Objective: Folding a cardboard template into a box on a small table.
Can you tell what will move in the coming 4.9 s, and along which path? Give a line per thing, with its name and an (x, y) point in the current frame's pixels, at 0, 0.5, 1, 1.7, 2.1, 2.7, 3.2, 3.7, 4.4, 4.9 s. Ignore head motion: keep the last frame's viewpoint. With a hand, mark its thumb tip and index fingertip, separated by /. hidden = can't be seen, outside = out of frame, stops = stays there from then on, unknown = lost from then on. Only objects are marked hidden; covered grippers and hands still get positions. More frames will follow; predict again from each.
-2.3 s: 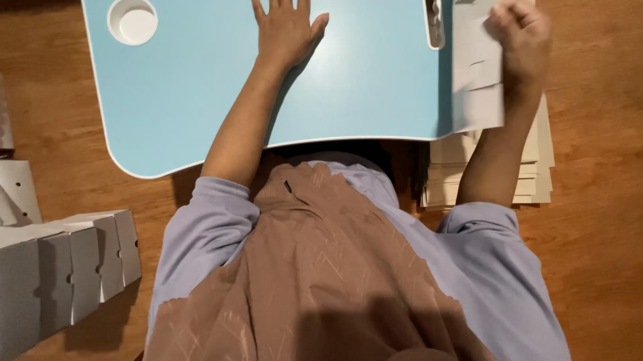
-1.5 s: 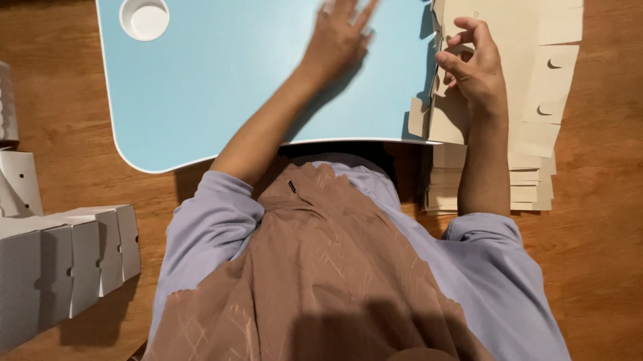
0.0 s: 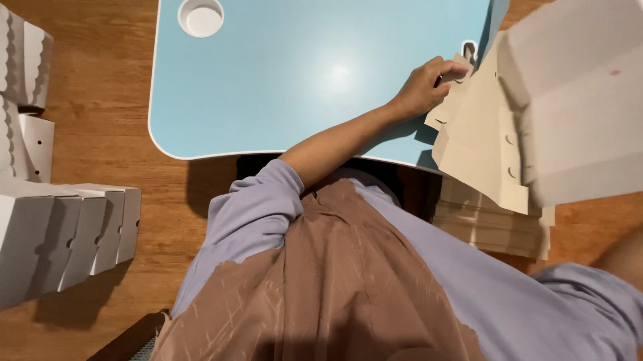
die-cut cardboard box template: (480, 135) (463, 100) (329, 59) (327, 57) (332, 55) (334, 58) (334, 59) (336, 64) (341, 61) (342, 61)
left hand: (444, 84)/(468, 71) (423, 66)/(443, 46) (251, 79)/(254, 51) (318, 183)/(325, 128) (307, 173)/(319, 119) (290, 163)/(303, 123) (289, 159)/(295, 121) (287, 153)/(283, 136) (307, 132)/(314, 109) (332, 166)/(334, 124)

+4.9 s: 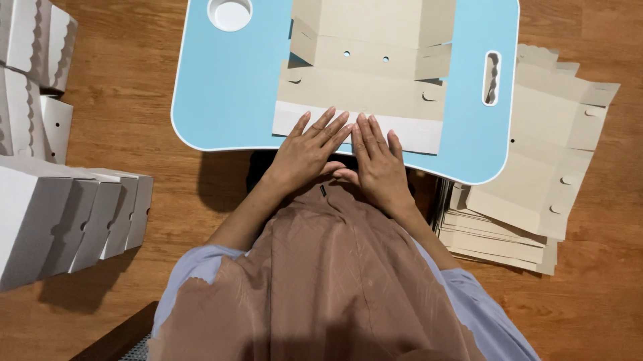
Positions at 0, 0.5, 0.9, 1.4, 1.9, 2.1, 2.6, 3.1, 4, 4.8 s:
left hand: (347, 169)/(352, 128) (319, 157)/(325, 118) (303, 147)/(309, 135) (306, 130)/(300, 102) (295, 72)/(275, 31) (291, 73)/(272, 37) (305, 83)/(314, 45) (372, 106)/(379, 74) (379, 59)/(371, 65) (379, 62)/(374, 67)
right hand: (334, 172)/(353, 127) (382, 166)/(410, 123) (407, 165)/(409, 143) (445, 142)/(438, 140) (460, 62)/(465, 87) (447, 53)/(453, 71) (428, 58)/(438, 45) (409, 50)/(423, 19) (390, 29)/(390, 32) unknown

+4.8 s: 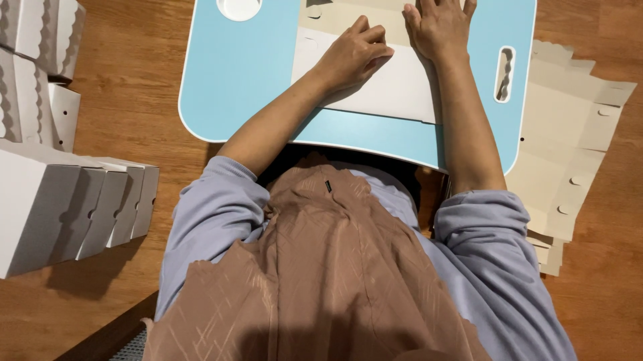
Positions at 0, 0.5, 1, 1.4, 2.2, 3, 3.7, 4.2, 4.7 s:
left hand: (390, 54)/(385, 59) (391, 52)/(384, 58) (389, 50)/(385, 52) (369, 39)/(366, 23) unknown

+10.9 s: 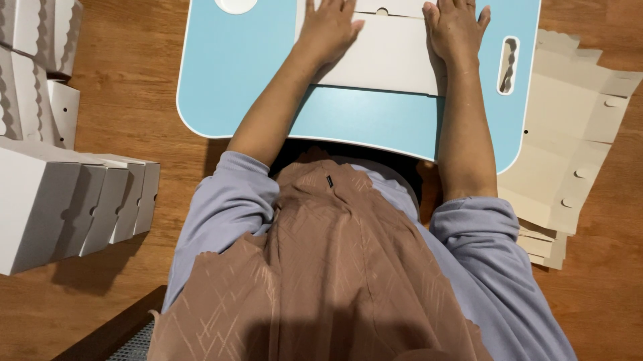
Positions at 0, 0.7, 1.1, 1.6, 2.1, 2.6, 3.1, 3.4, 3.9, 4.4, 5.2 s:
die-cut cardboard box template: (380, 40) (380, 41) (380, 41) (380, 42) (380, 41) (381, 41) (383, 44) (379, 49) (373, 77) (371, 74) (379, 44)
left hand: (365, 24)/outside (379, 51)/(385, 6) (355, 60)/(365, 15) (329, 45)/(333, 13) stops
right hand: (432, 5)/outside (433, 4)/outside (433, 5)/outside (434, 4)/outside (435, 6)/outside (439, 1)/outside (502, 4)/outside (517, 85)/(548, 48) (456, 138)/(475, 109) (417, 147)/(432, 126) (435, 101)/(445, 99)

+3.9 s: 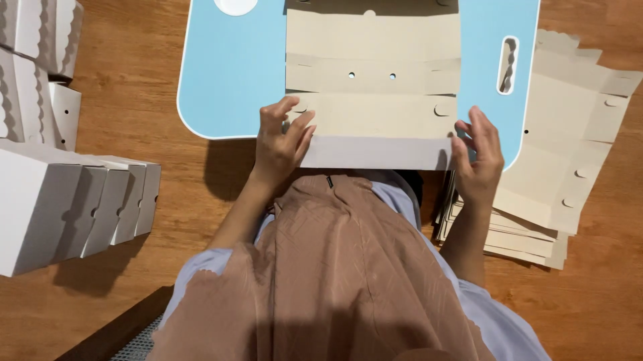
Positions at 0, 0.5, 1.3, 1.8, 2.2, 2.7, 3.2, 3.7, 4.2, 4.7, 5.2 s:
die-cut cardboard box template: (372, 78) (370, 75) (378, 45) (369, 54) (368, 54) (358, 57) stops
left hand: (313, 124)/(311, 115) (324, 160)/(320, 126) (314, 96)/(306, 95) (313, 119)/(310, 124) (303, 123)/(307, 121) (313, 123)/(320, 119) (333, 133)/(336, 127) (323, 120)/(329, 119) (331, 120)/(332, 106) (361, 165)/(367, 113) (368, 168)/(389, 120)
right hand: (456, 139)/(474, 110) (416, 148)/(431, 127) (434, 102)/(444, 100) (445, 139)/(447, 143) (449, 135)/(457, 124) (423, 135)/(429, 117) (388, 145)/(393, 128) (376, 145)/(372, 130) (373, 145)/(383, 123) (365, 152)/(382, 125) (377, 148)/(383, 128)

